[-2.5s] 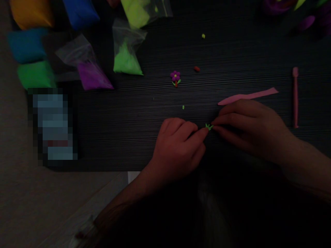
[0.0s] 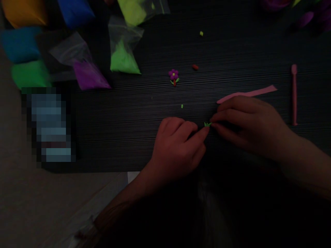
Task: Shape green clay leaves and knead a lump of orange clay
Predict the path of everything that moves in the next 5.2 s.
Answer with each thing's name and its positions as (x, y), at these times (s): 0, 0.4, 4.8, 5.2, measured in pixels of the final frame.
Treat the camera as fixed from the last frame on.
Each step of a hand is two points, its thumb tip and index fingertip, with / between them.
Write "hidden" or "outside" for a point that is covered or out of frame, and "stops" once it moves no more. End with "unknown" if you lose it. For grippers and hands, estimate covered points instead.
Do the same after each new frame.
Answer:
left hand: (200, 141)/(209, 130) (200, 141)/(209, 129) (171, 125)/(179, 122) (172, 124)/(179, 121)

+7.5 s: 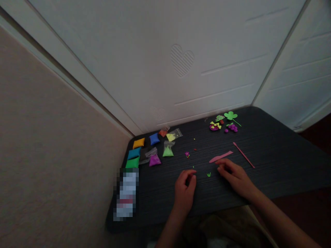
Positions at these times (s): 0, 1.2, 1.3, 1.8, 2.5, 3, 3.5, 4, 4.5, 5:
small green clay leaf sprig: (209, 175) (209, 175) (209, 175) (209, 175) (209, 175) (209, 175) (209, 175) (209, 174) (193, 140) (192, 148)
left hand: (195, 176)/(197, 173) (197, 177)/(200, 174) (197, 177)/(200, 174) (198, 178)/(201, 174) (199, 178)/(202, 175) (199, 178)/(202, 175) (199, 178)/(202, 175) (199, 178)/(202, 175) (193, 150)/(194, 148) (194, 152)/(194, 151)
right hand: (220, 168)/(216, 164) (220, 172)/(216, 167) (221, 172)/(216, 167) (224, 175)/(218, 172) (226, 175)/(221, 173) (221, 172)/(215, 167) (213, 175)/(211, 171) (212, 176)/(210, 174) (196, 141)/(195, 141) (195, 149)/(193, 148)

